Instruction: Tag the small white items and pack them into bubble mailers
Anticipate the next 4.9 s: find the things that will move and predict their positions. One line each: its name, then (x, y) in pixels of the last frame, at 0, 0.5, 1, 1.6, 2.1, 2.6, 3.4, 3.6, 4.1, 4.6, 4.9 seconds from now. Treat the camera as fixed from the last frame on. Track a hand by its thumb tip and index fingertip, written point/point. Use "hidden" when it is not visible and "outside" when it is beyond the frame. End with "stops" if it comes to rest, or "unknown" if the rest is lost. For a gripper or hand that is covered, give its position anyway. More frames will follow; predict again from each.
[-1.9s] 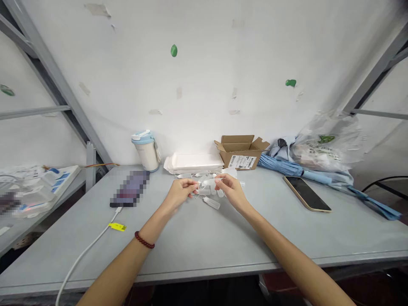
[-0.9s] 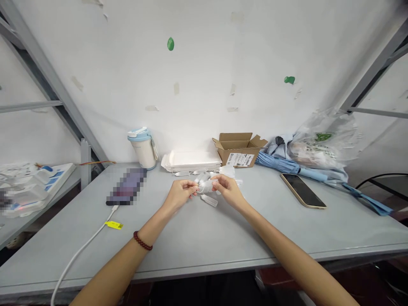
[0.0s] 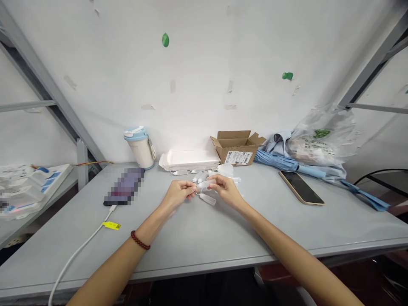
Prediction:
small clear dropper bottle with white cap: (203, 186) (204, 180) (186, 180) (178, 176) stops
small clear dropper bottle with white cap: (208, 199) (208, 199) (208, 199) (204, 198) (203, 197) (203, 184) (203, 185) (203, 185) (204, 185) (205, 188) (206, 190)
left hand: (197, 189)/(198, 190) (195, 175)/(198, 182) (187, 173)/(185, 177) (172, 175)/(170, 178) (179, 175)/(180, 178) (197, 186)/(195, 193) (199, 183)/(198, 190) (198, 183)/(198, 190) (199, 183)/(199, 190) (201, 188)/(201, 195) (203, 192)/(200, 199)
right hand: (210, 184)/(206, 181) (212, 178)/(209, 175) (205, 188)/(203, 182) (204, 201)/(205, 198) (204, 200)/(204, 197) (206, 187)/(206, 185) (207, 186)/(205, 184) (207, 186)/(206, 183) (207, 186)/(206, 184) (208, 190)/(206, 187) (208, 193)/(205, 190)

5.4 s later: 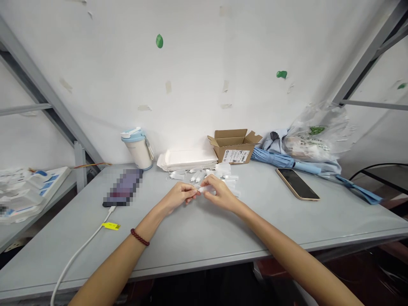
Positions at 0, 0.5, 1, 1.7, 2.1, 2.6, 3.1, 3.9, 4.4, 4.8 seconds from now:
small clear dropper bottle with white cap: (203, 190) (202, 186) (199, 182) (201, 186) (200, 188) (179, 179) (180, 182) (180, 182) hidden hidden
small clear dropper bottle with white cap: (195, 188) (195, 188) (195, 188) (195, 188) (195, 188) (195, 188) (193, 191) (203, 184) (202, 179) (202, 179)
left hand: (201, 191)/(197, 199) (198, 187)/(200, 192) (194, 182)/(196, 186) (198, 185)/(194, 192) (197, 186)/(193, 193) (174, 175)/(172, 180) (175, 178)/(174, 183) (171, 177)/(172, 172) (192, 187)/(193, 189) (194, 182)/(191, 188)
right hand: (205, 191)/(203, 189) (206, 186)/(204, 183) (207, 183)/(205, 180) (205, 185)/(203, 182) (202, 188)/(201, 184) (202, 195)/(195, 187) (200, 197)/(195, 198) (203, 185)/(198, 187) (209, 175)/(207, 176) (210, 172)/(209, 178)

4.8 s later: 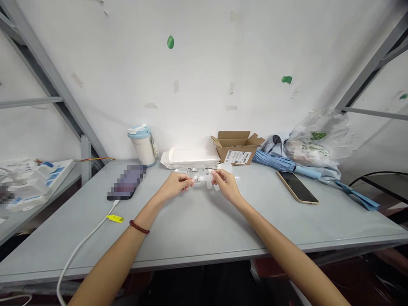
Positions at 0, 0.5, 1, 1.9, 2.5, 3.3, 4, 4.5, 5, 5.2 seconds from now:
small clear dropper bottle with white cap: (205, 178) (206, 177) (206, 176) (206, 178) (206, 181) (205, 184) (205, 180) (203, 185) (180, 183) (178, 185)
left hand: (197, 180)/(194, 186) (196, 180)/(194, 185) (198, 180)/(197, 183) (198, 182)/(197, 185) (198, 186)/(196, 192) (199, 188)/(197, 195) (197, 176)/(199, 187) (199, 187)/(197, 192) (179, 178)/(176, 182) (176, 183)/(171, 188)
right hand: (213, 171)/(211, 177) (214, 170)/(212, 177) (215, 169)/(213, 177) (214, 170)/(214, 179) (212, 173)/(215, 185) (212, 176)/(215, 187) (212, 172)/(216, 187) (209, 179)/(213, 192) (201, 188)/(198, 182) (200, 190)/(198, 178)

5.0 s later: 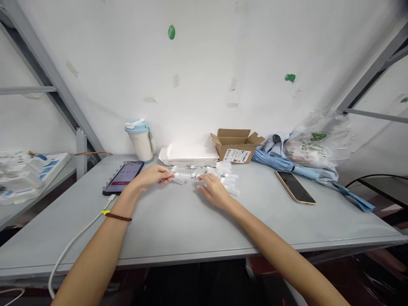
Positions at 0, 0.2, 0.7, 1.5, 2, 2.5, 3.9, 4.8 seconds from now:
left hand: (177, 174)/(174, 179) (174, 180)/(169, 185) (175, 179)/(168, 184) (172, 177)/(164, 183) (167, 183)/(168, 175) (174, 179)/(175, 176) (195, 180)/(195, 185) (195, 181)/(195, 187)
right hand: (199, 186)/(196, 179) (198, 188)/(196, 176) (206, 185)/(196, 178) (205, 184)/(204, 181) (204, 186)/(204, 184) (211, 172)/(209, 171) (209, 171)/(207, 174) (207, 174)/(206, 178)

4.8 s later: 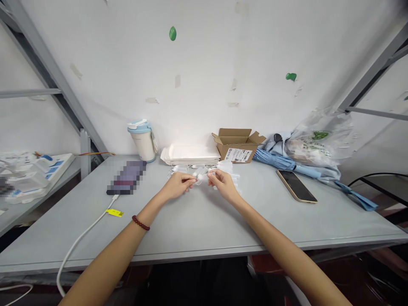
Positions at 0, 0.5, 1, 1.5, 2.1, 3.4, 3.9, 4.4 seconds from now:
small clear dropper bottle with white cap: (203, 178) (203, 181) (203, 182) (207, 177) (206, 181) (181, 182) stops
left hand: (197, 181)/(197, 187) (198, 185)/(198, 192) (199, 186)/(196, 194) (201, 182)/(201, 183) (200, 185)/(200, 191) (171, 173)/(170, 179) (175, 170)/(176, 172) (183, 171)/(183, 173)
right hand: (208, 173)/(207, 177) (208, 176)/(207, 181) (207, 176)/(207, 181) (212, 169)/(213, 179) (210, 174)/(213, 185) (211, 180)/(212, 175) (210, 180)/(207, 176) (216, 170)/(213, 168)

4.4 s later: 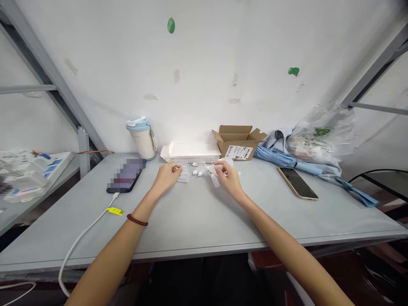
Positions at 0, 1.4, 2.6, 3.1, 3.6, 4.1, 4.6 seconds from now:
small clear dropper bottle with white cap: (214, 178) (207, 172) (202, 175) (201, 177) (200, 174) (200, 174) (180, 161)
left hand: (183, 169)/(183, 171) (198, 173)/(197, 177) unknown
right hand: (216, 167)/(213, 166) (216, 168)/(213, 170) (209, 175)/(205, 176) (209, 177)/(204, 177) (208, 174)/(203, 174) (207, 175)/(203, 174) (209, 177)/(209, 176)

